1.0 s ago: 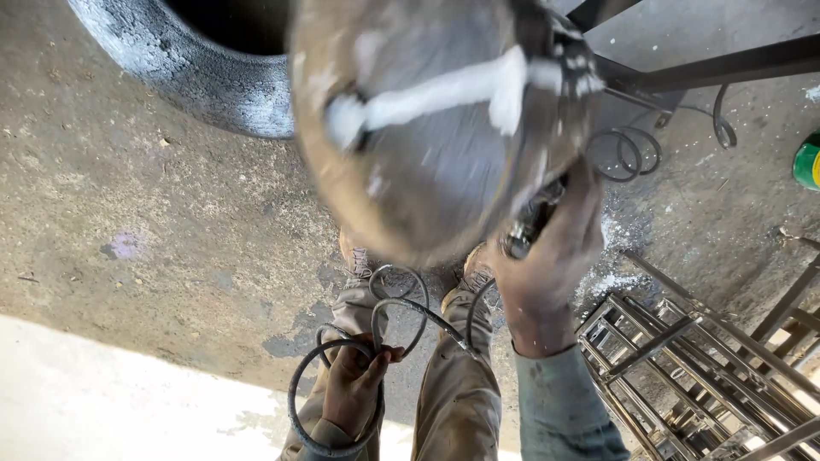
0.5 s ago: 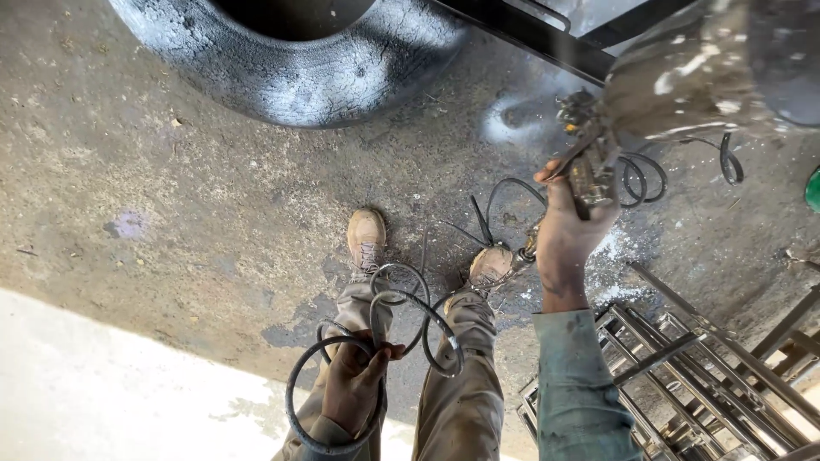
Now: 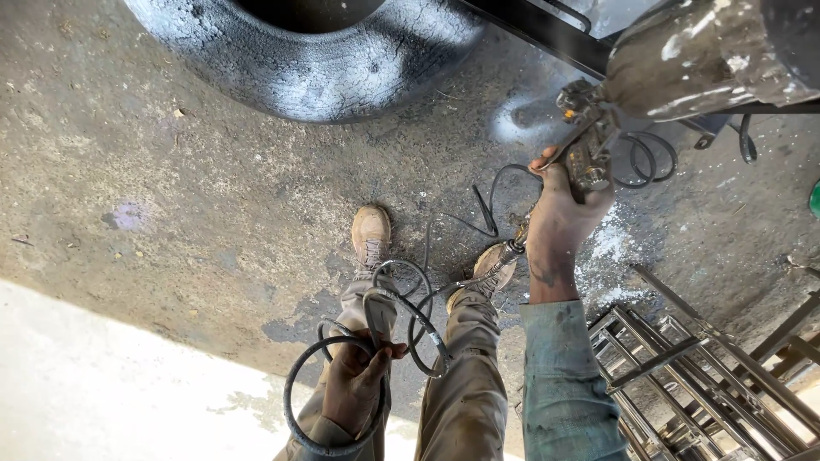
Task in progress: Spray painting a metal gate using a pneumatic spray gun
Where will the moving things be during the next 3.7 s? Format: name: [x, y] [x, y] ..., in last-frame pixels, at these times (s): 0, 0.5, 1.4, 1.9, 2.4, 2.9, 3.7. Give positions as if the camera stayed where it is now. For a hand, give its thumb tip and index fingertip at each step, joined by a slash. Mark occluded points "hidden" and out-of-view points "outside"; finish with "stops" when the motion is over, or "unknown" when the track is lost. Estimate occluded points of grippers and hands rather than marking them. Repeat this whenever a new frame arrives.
metal spray gun with paint cup: [666, 77] [636, 63] [532, 129] outside outside [534, 1] outside
coiled black air hose: [378, 338] [349, 329] [296, 334] [302, 319] [296, 311] [289, 318] [280, 328]
left hand: [387, 349]/[387, 342] [359, 341]/[356, 328] [297, 344]/[295, 338] [308, 334]/[309, 327] [301, 326]/[298, 320] [295, 335]/[291, 327] [286, 342]/[281, 330]
right hand: [548, 165]/[561, 145] [525, 156]/[524, 144] [418, 202]/[420, 177] [416, 89]/[415, 61] [423, 88]/[414, 69] [433, 83]/[436, 54] [379, 75]/[416, 27]

